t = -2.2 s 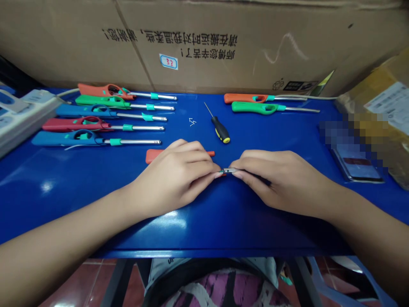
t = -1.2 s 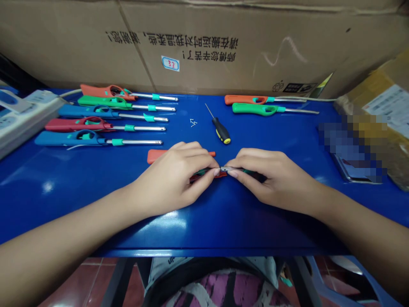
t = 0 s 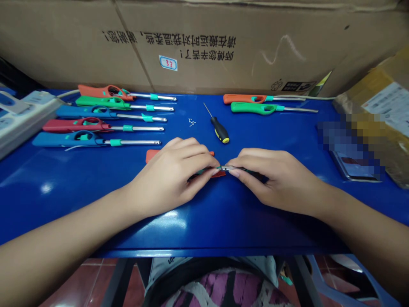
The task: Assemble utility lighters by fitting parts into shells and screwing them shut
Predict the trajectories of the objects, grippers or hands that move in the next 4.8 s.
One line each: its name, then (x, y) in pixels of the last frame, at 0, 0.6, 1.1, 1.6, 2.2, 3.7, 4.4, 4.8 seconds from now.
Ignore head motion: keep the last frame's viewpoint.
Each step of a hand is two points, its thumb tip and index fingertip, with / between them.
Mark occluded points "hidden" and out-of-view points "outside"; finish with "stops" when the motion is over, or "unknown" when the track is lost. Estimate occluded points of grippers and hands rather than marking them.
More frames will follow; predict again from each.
open orange lighter shell half with internals: (208, 174) (208, 174) (208, 174) (208, 174) (208, 174) hidden (190, 180) (197, 179)
metal nozzle tube with teal collar and wires: (251, 171) (247, 171) (244, 171) (242, 170) (243, 172) (244, 175) (247, 172) (251, 169)
left hand: (216, 171)/(218, 171) (214, 172)/(216, 172) (215, 176)/(216, 175) (208, 177)/(215, 169) (215, 177)/(221, 173) unknown
right hand: (235, 173)/(225, 172) (231, 173)/(225, 174) (227, 175)/(225, 174) (226, 174)/(223, 174) (227, 175)/(222, 176) (229, 175)/(223, 179) (231, 172)/(230, 176) (230, 170)/(231, 170)

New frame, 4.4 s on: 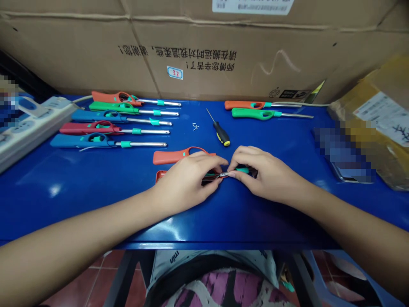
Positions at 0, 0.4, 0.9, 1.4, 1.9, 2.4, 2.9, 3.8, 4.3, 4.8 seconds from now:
open orange lighter shell half with internals: (195, 177) (201, 177) (202, 178) (203, 177) (217, 172) (215, 170) (213, 170) (216, 169) stops
metal nozzle tube with teal collar and wires: (246, 171) (250, 169) (249, 173) (252, 173) (270, 176) (259, 172) stops
teal plastic trigger: hidden hidden hidden (211, 176) (223, 169) (224, 167) (224, 167) (239, 153) (249, 159) (249, 157)
left hand: (221, 178)/(231, 169) (219, 181)/(230, 168) (221, 181)/(231, 173) (223, 181)/(229, 173) (220, 185)/(228, 165) (212, 166)/(213, 167) (211, 160)/(216, 158) (214, 162)/(218, 159) (215, 169)/(220, 166) (205, 179)/(203, 172)
right hand: (232, 172)/(231, 175) (231, 169)/(231, 170) (226, 175)/(233, 177) (235, 176)/(235, 177) (249, 174)/(250, 176) (233, 172)/(231, 171) (233, 167)/(234, 173) (243, 161)/(239, 162) (237, 169)/(238, 164) (235, 175)/(235, 171)

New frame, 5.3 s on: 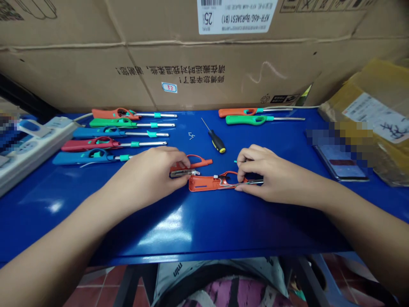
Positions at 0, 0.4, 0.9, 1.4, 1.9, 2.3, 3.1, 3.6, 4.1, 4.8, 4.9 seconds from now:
open orange lighter shell half with internals: (217, 182) (222, 184) (223, 187) (222, 186) (222, 187) (220, 187) (221, 187) (223, 190) stops
metal nozzle tube with teal collar and wires: (261, 182) (269, 182) (266, 183) (267, 180) (264, 182) (264, 185) (262, 185) (258, 187) (261, 185) hidden hidden
left hand: (190, 174)/(189, 168) (218, 186)/(222, 175) (218, 186)/(220, 186) (220, 190)/(223, 184) (219, 191)/(222, 183) (219, 192)/(221, 185) (221, 191)/(224, 185) (222, 189)/(226, 185) (223, 199)/(227, 181) (222, 197)/(228, 185) (222, 196)/(228, 185)
right hand: (238, 188)/(243, 186) (245, 161)/(246, 156) (245, 168)/(244, 165) (246, 184)/(248, 190) (246, 185)/(244, 187) (244, 186)/(245, 192) (241, 188)/(242, 192) (232, 192)/(230, 189) (231, 188)/(230, 190) (237, 185)/(242, 189) (237, 185)/(242, 189)

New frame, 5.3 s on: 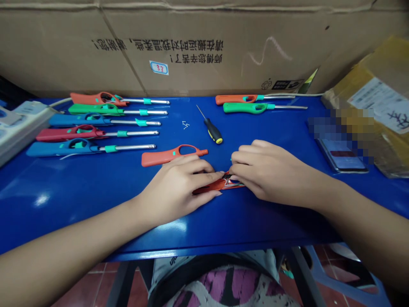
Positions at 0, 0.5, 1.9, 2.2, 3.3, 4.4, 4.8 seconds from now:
open orange lighter shell half with internals: (219, 184) (220, 184) (212, 176) stops
left hand: (218, 191)/(225, 177) (219, 191)/(226, 178) (211, 185)/(212, 176) (221, 194)/(222, 178) (214, 178)/(210, 181) (217, 186)/(224, 182) (210, 176)/(212, 174)
right hand: (238, 175)/(242, 180) (243, 173)/(241, 184) (240, 177)/(240, 179) (240, 175)/(240, 179) (234, 178)/(240, 179) (235, 168)/(235, 165) (242, 164)/(232, 156)

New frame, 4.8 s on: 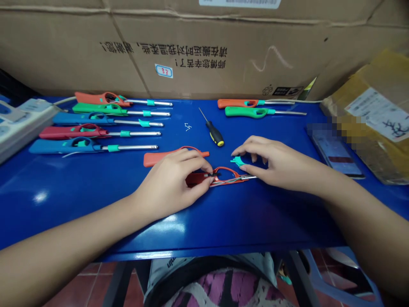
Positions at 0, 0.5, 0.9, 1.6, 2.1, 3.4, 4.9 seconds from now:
teal plastic trigger: (238, 161) (231, 164) (225, 176) stops
left hand: (211, 178)/(213, 176) (210, 178)/(212, 174) (212, 179)/(213, 176) (211, 180)/(212, 178) (212, 181)/(212, 179) (212, 181)/(214, 177) (217, 190)/(221, 185)
right hand: (242, 166)/(233, 158) (233, 171)/(230, 163) (225, 184)/(222, 178) (226, 182)/(231, 183) (227, 181)/(228, 184) (228, 182)/(231, 183) (237, 177)/(234, 182)

